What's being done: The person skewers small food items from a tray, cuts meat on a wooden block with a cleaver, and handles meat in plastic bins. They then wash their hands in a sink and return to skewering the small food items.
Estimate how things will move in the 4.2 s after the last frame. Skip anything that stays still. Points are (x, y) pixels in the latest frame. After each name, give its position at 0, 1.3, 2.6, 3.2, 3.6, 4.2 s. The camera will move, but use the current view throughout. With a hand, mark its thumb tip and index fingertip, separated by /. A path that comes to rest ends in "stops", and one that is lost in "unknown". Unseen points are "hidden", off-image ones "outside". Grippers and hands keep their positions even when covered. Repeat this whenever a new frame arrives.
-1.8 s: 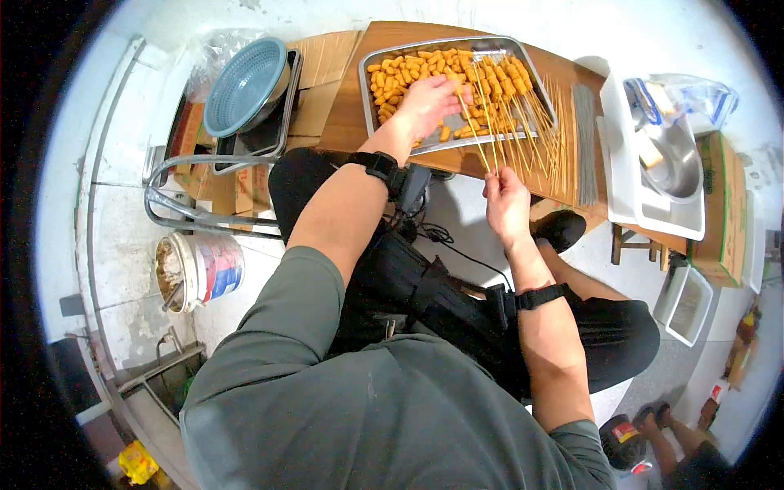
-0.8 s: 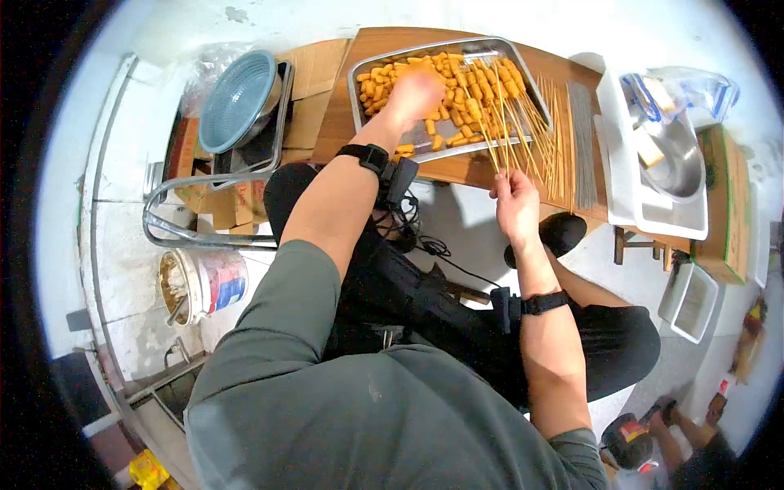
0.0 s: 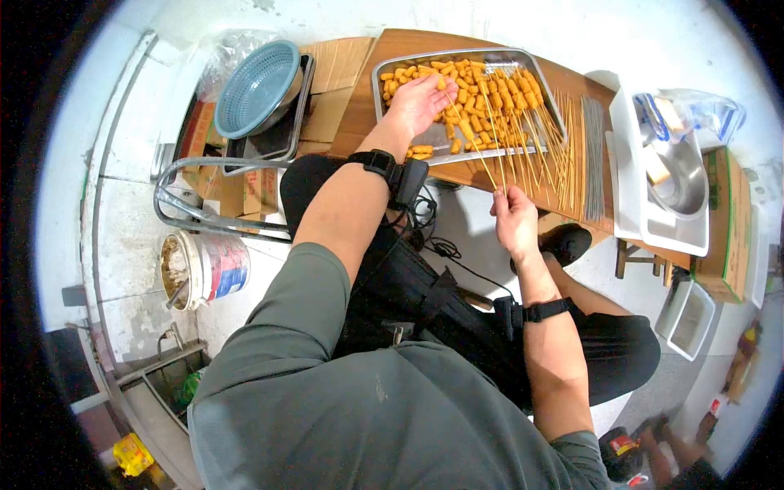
bamboo skewer with orange food pieces: (469, 137) (492, 135) hidden hidden hidden hidden
bamboo skewer: (494, 134) (515, 126) (472, 141) (489, 139) (492, 136) (508, 135)
small orange food piece: (466, 127) (486, 121) hidden hidden hidden hidden
small orange food piece: (441, 83) (478, 102) hidden hidden hidden hidden
left hand: (435, 73)/(442, 73) (471, 98)/(477, 100) (441, 94)/(438, 91) (450, 104)/(440, 97) (457, 111)/(446, 104) (476, 114)/(477, 98)
right hand: (499, 187)/(496, 196) (514, 173)/(513, 180) (488, 189)/(486, 184) (502, 187)/(500, 185) (503, 188)/(501, 185) (514, 181)/(512, 181)

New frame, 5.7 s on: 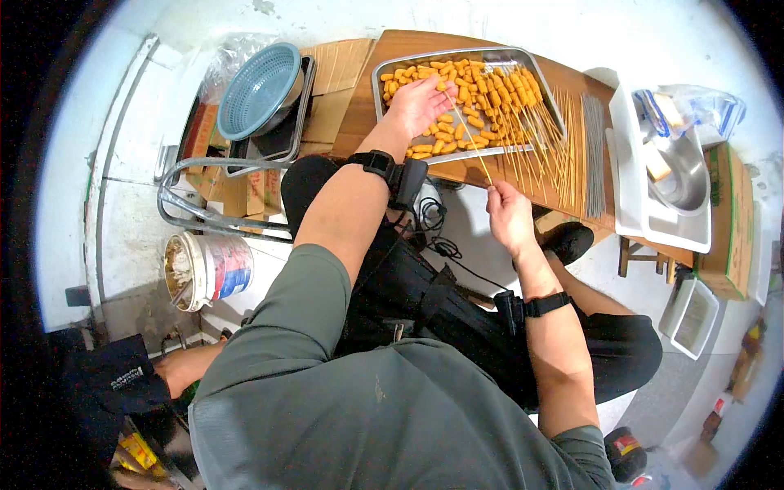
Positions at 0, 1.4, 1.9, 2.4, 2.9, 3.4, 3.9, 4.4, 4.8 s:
bamboo skewer: (468, 134) (487, 142) (489, 140) (497, 129) (480, 131) (458, 136) (460, 136) (468, 140) (476, 136)
small orange food piece: (442, 86) (480, 115) (479, 112) (491, 113) (474, 116) (452, 125) (456, 126) (461, 124) (471, 124)
small orange food piece: hidden hidden hidden hidden (419, 85) (430, 87) (435, 85) (448, 94) (465, 104)
left hand: (433, 74)/(440, 76) (479, 107)/(487, 110) (475, 109)/(482, 109) (410, 88)/(406, 88) (427, 102)/(417, 96) (421, 80)/(429, 80) (427, 79)/(435, 80) (443, 87)/(452, 91) (462, 101)/(470, 102)
right hand: (491, 186)/(489, 181) (496, 174)/(493, 173) (503, 172)/(502, 169) (510, 172)/(509, 170) (499, 177)/(498, 174) (487, 181)/(487, 177) (488, 182)/(487, 179) (490, 178)/(487, 177) (491, 174)/(488, 175)

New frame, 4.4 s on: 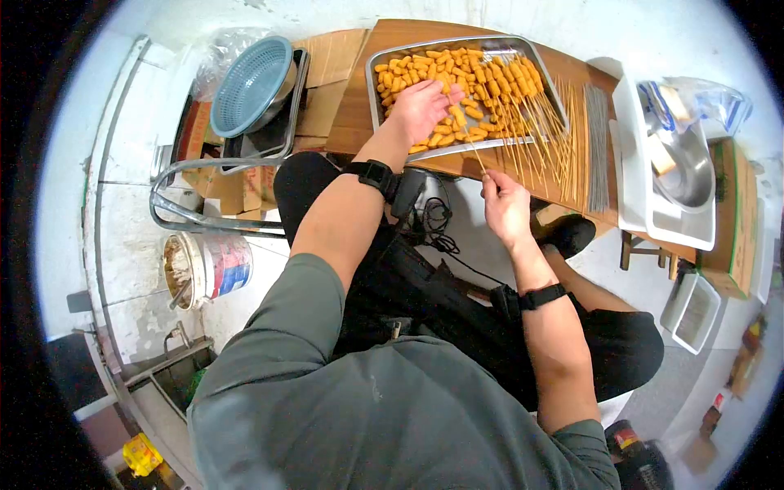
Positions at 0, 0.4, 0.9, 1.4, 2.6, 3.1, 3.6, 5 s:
bamboo skewer: (466, 132) (474, 128) (524, 96) (529, 101) hidden hidden hidden hidden
bunch of bamboo skewers: (576, 142) (576, 142) (576, 142) (576, 142) (580, 134) (567, 89) (445, 92) (483, 116)
small orange food piece: (458, 116) (469, 116) (519, 84) hidden hidden hidden hidden hidden
small orange food piece: (445, 85) (462, 95) (511, 66) hidden hidden hidden hidden hidden
left hand: (439, 78)/(449, 81) (459, 92)/(467, 93) (438, 107)/(425, 88) (435, 125)/(430, 113) (441, 128)/(436, 123) (465, 94)/(462, 97) (452, 61)/(464, 69) (394, 129)/(390, 115)
right hand: (489, 173)/(486, 171) (490, 168)/(487, 169) (539, 138)/(539, 128) (555, 116)/(554, 106) (575, 163)/(580, 168) (566, 139)/(564, 143) (482, 161)/(480, 168) (488, 170)/(487, 179)

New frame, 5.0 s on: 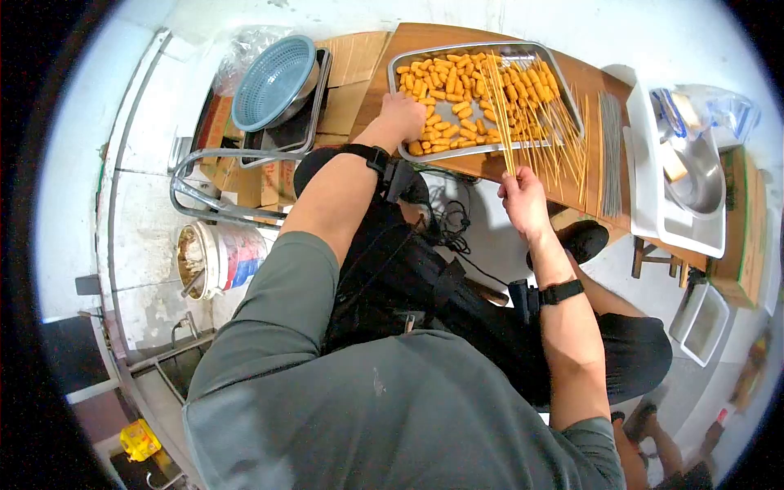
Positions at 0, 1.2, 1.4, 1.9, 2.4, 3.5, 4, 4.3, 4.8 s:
bunch of bamboo skewers: (502, 118) (483, 126) (483, 125) (485, 123) (486, 122) (510, 117) (490, 120) (481, 121) (483, 121)
small orange food piece: hidden hidden hidden hidden hidden hidden (447, 91) (432, 79) (433, 78)
left hand: (416, 129)/(412, 115) (425, 68)/(431, 69) (424, 67)/(431, 68) (423, 67)/(434, 66) (428, 69)/(438, 67) (441, 122)/(428, 118) (449, 93)/(449, 94) (426, 69)/(433, 70) (426, 69)/(434, 70)
right hand: (505, 170)/(504, 180) (490, 183)/(491, 189) (491, 183)/(490, 190) (493, 181)/(491, 189) (492, 181)/(490, 189) (507, 167)/(506, 180) (499, 174)/(498, 187) (494, 179)/(492, 186) (495, 181)/(492, 187)

